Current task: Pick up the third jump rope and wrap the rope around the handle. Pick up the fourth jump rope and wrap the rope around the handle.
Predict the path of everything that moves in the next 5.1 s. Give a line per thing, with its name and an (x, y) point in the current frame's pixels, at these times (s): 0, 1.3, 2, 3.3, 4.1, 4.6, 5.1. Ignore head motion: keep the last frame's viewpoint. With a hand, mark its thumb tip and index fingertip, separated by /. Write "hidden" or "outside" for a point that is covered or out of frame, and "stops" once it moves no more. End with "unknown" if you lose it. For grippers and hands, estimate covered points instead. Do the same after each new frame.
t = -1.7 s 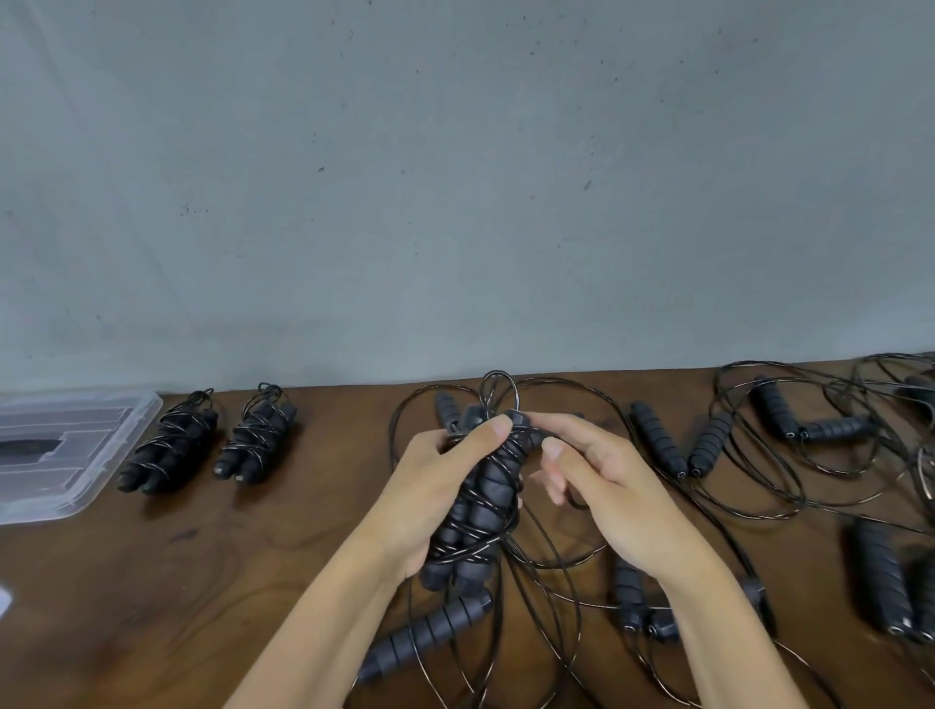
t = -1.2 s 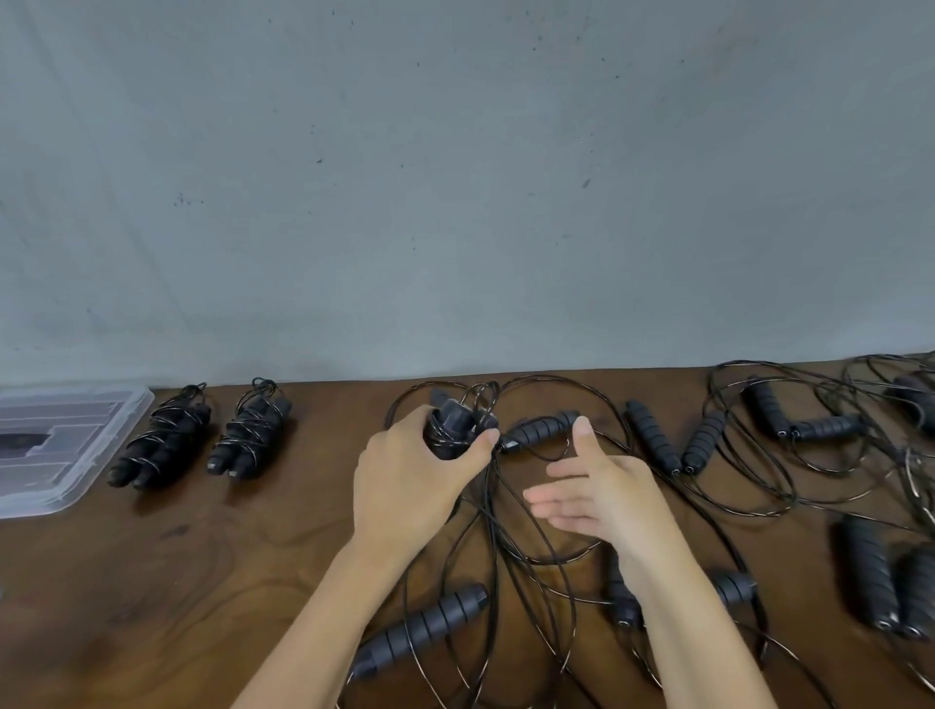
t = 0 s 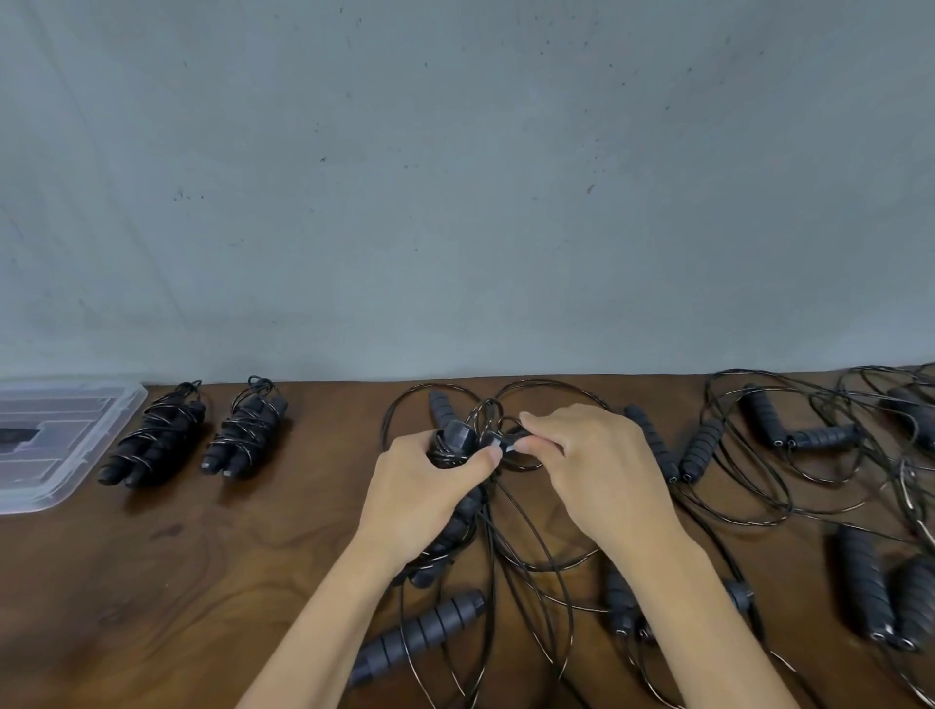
black jump rope with foam handles: (453, 494) (429, 523) (297, 550) outside outside stops
black jump rope with foam handles: (421, 632) (421, 632) (421, 632) (421, 632) (421, 632) (407, 603) (348, 548)
left hand: (495, 443)/(475, 473) (504, 512)/(464, 509) (382, 478)/(349, 510) (82, 580)/(35, 593) (287, 562)/(286, 537) (391, 663)/(388, 612) (329, 605)/(306, 593)
right hand: (523, 444)/(524, 423) (504, 395)/(491, 412) (461, 400)/(449, 406) (203, 539)/(179, 541) (342, 554)/(323, 551) (396, 592)/(388, 575) (409, 544)/(415, 531)

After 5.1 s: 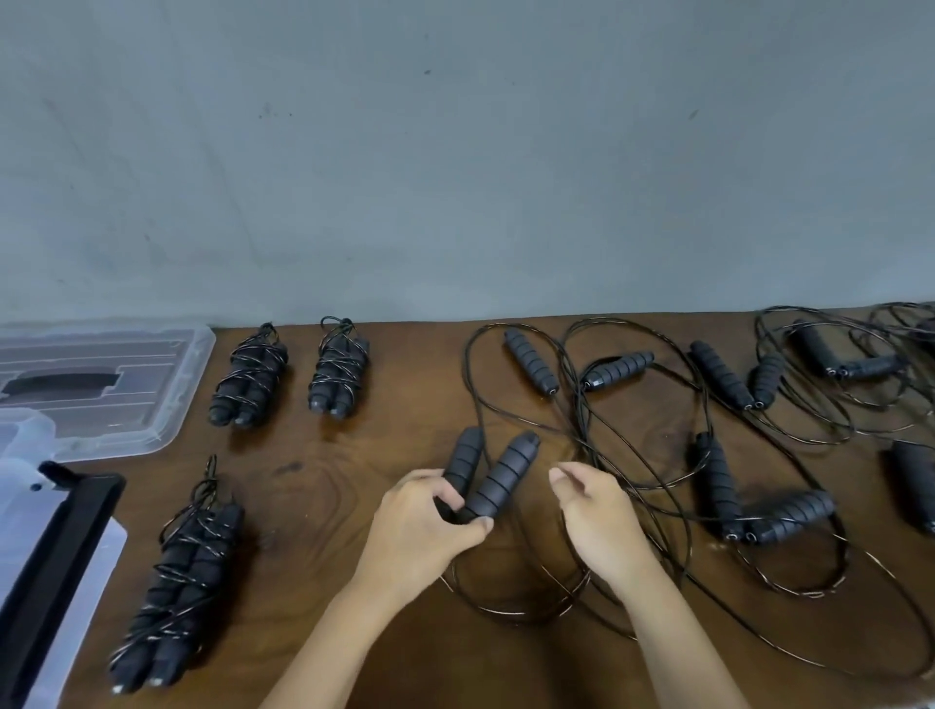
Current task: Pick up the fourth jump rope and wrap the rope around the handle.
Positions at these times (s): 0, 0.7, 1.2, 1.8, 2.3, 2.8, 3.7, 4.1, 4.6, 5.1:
black jump rope with foam handles: (484, 475) (499, 362) (492, 343) (447, 330) (451, 319) (427, 292) (356, 283) (387, 301) (363, 260) (375, 260)
left hand: (491, 523)/(466, 514) (456, 374)/(446, 347) (460, 359)/(444, 331) (467, 361)/(496, 363) (512, 368)/(530, 366) (483, 323)/(502, 335) (399, 315)/(407, 334) (424, 342)/(426, 357) (401, 304)/(402, 318) (408, 302)/(403, 311)
right hand: (556, 468)/(549, 458) (516, 331)/(499, 336) (483, 307)/(471, 314) (424, 304)/(419, 308) (426, 280)/(430, 298) (468, 259)/(427, 310) (478, 407)/(500, 420) (494, 378)/(560, 374) (560, 348)/(578, 355) (593, 203)/(622, 210)

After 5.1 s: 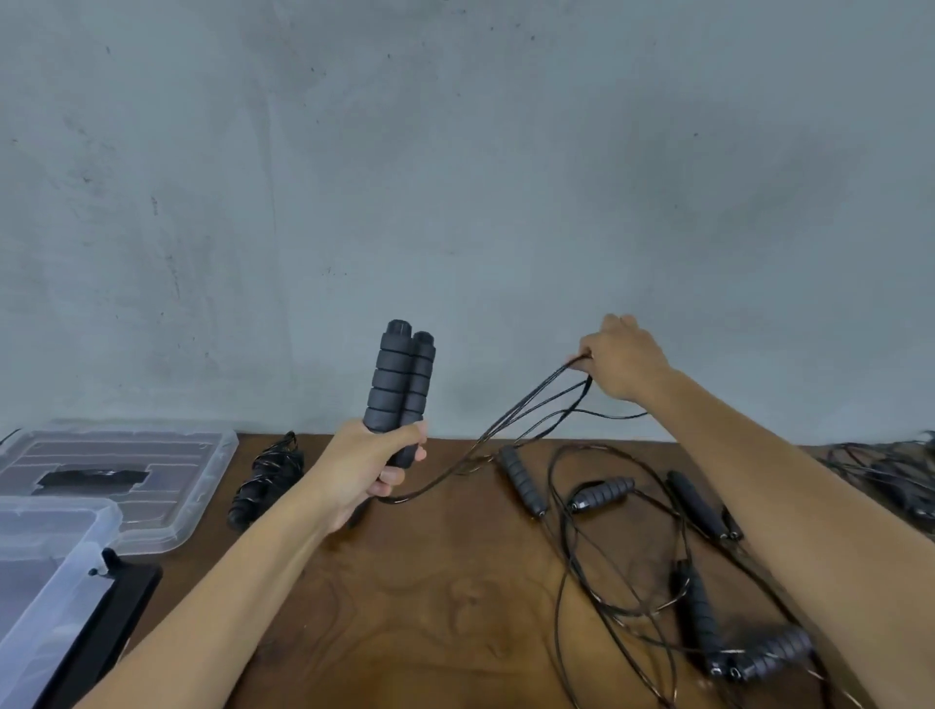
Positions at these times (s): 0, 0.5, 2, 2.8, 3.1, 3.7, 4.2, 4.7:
black jump rope with foam handles: (399, 395) (432, 331) (374, 384) (467, 410) (526, 414) (640, 425) (673, 461) (559, 434)
loose black jump rope: (523, 481) (516, 486) (449, 577) stops
left hand: (425, 431)/(420, 438) (465, 360)/(458, 367) (416, 399)/(420, 413) (490, 420)/(502, 448) (533, 413)/(553, 453) (638, 422)/(652, 473) (679, 500)/(677, 509) (601, 457)/(596, 469)
right hand: (569, 360)/(592, 366) (585, 195)/(582, 193) (413, 529)/(382, 501) (575, 421)/(589, 415) (588, 377)/(587, 378) (587, 383)/(588, 361) (592, 432)/(598, 417) (591, 457)/(601, 468)

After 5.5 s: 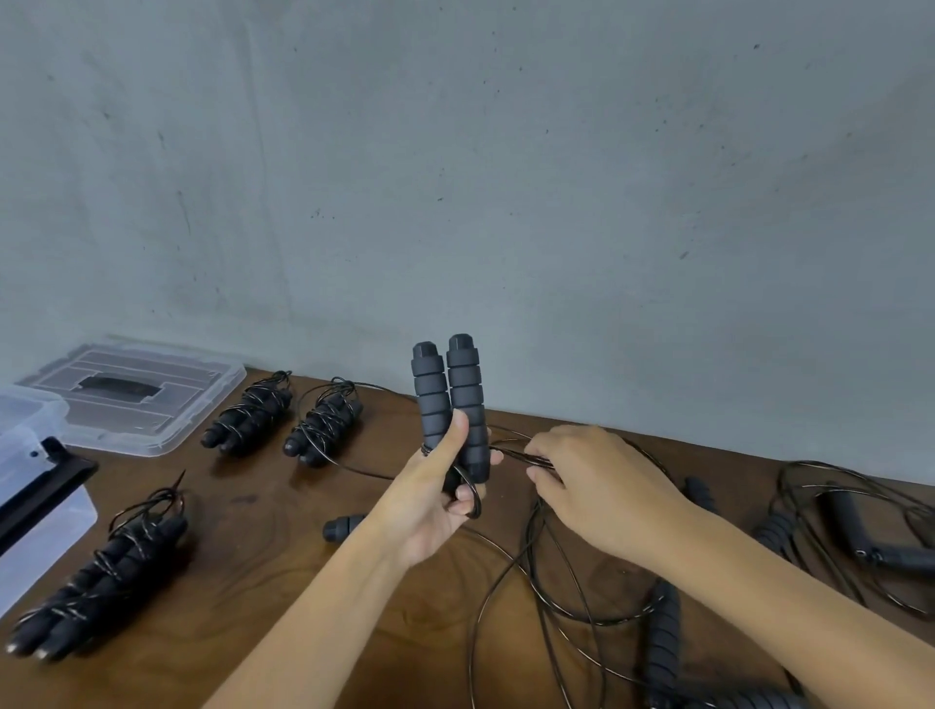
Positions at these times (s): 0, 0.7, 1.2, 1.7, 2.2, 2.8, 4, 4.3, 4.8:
black jump rope with foam handles: (451, 412) (432, 409) (473, 432) (506, 442) (529, 476) (476, 424) (483, 409) (513, 415) (515, 437)
left hand: (472, 416)/(489, 432) (466, 411)/(466, 434) (483, 426)/(474, 463) (520, 446)/(487, 486) (526, 507)/(484, 510) (479, 423)/(493, 461) (504, 426)/(468, 453) (535, 443)/(471, 457) (520, 478)/(479, 468)
right hand: (528, 454)/(527, 460) (493, 507)/(454, 442) (491, 412)/(491, 404) (479, 398)/(486, 389) (483, 438)/(490, 437) (497, 429)/(502, 455) (524, 381)/(512, 381) (517, 349)/(520, 347) (502, 379)/(514, 382)

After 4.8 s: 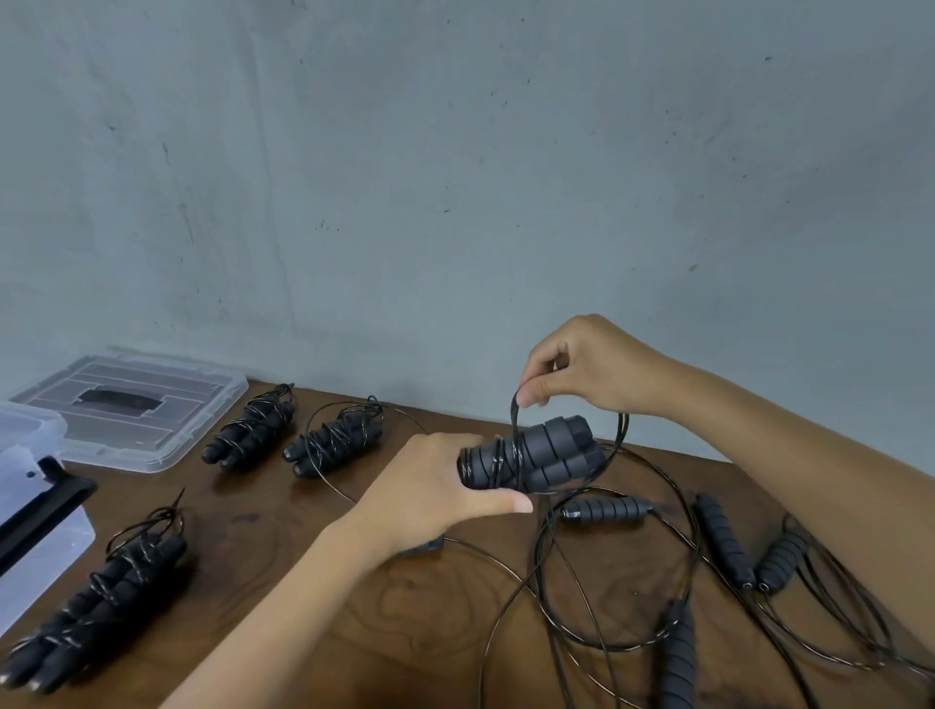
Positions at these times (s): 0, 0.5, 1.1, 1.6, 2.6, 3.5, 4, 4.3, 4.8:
black jump rope with foam handles: (526, 459) (494, 426) (457, 416) (442, 387) (525, 427) (508, 400) (497, 419) (534, 433) (558, 453)
bundled black jump rope: (335, 441) (334, 441) (325, 446) (321, 461) hidden (349, 491) stops
left hand: (531, 502)/(488, 491) (499, 436)/(499, 456) (470, 420)/(458, 412) (456, 387)/(443, 389) (528, 453)/(525, 429) (504, 400)/(520, 422) (512, 423)/(512, 431) (563, 435)/(540, 441) (551, 472)/(557, 461)
right hand: (513, 399)/(525, 401) (533, 418)/(531, 445) (511, 452)/(498, 414) (540, 413)/(522, 378) (548, 349)/(547, 347) (585, 395)/(588, 426) (620, 374)/(608, 376) (620, 349)/(585, 346) (603, 365)/(584, 360)

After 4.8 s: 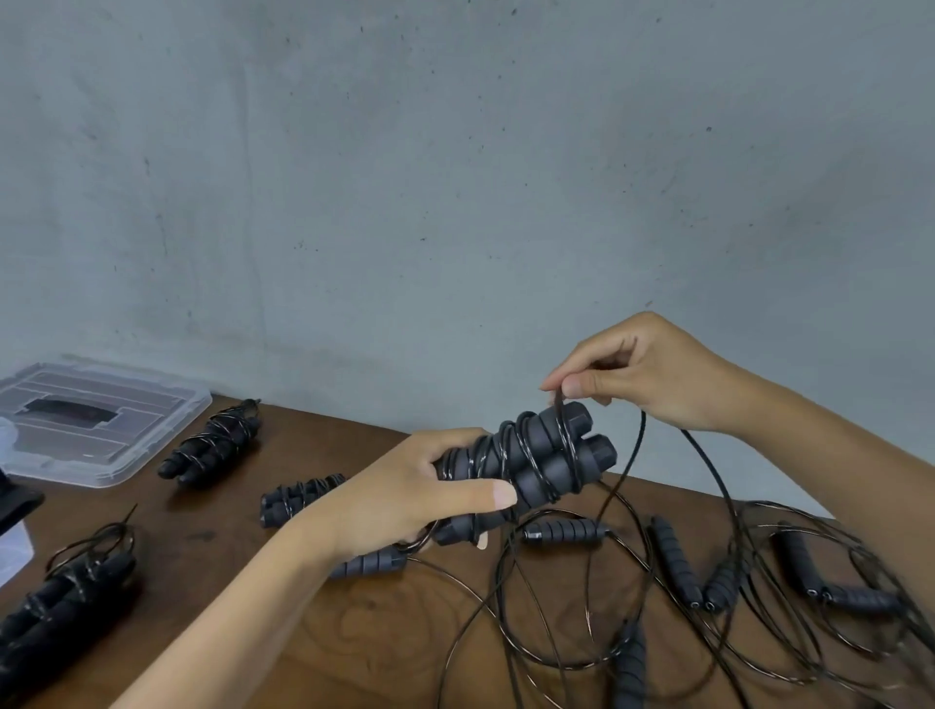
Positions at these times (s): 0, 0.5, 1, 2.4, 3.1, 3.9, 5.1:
black jump rope with foam handles: (519, 468) (500, 454) (435, 435) (540, 499) (492, 437) (443, 419) (471, 468)
left hand: (511, 486)/(517, 475) (496, 468)/(508, 481) (439, 429)/(452, 447) (542, 568)/(508, 396) (502, 478)/(496, 450) (453, 418)/(455, 442) (502, 516)/(494, 487)
right hand: (561, 387)/(544, 383) (549, 409)/(530, 431) (558, 447)/(538, 462) (471, 460)/(484, 453) (514, 480)/(526, 501) (472, 485)/(445, 523) (480, 568)/(476, 572)

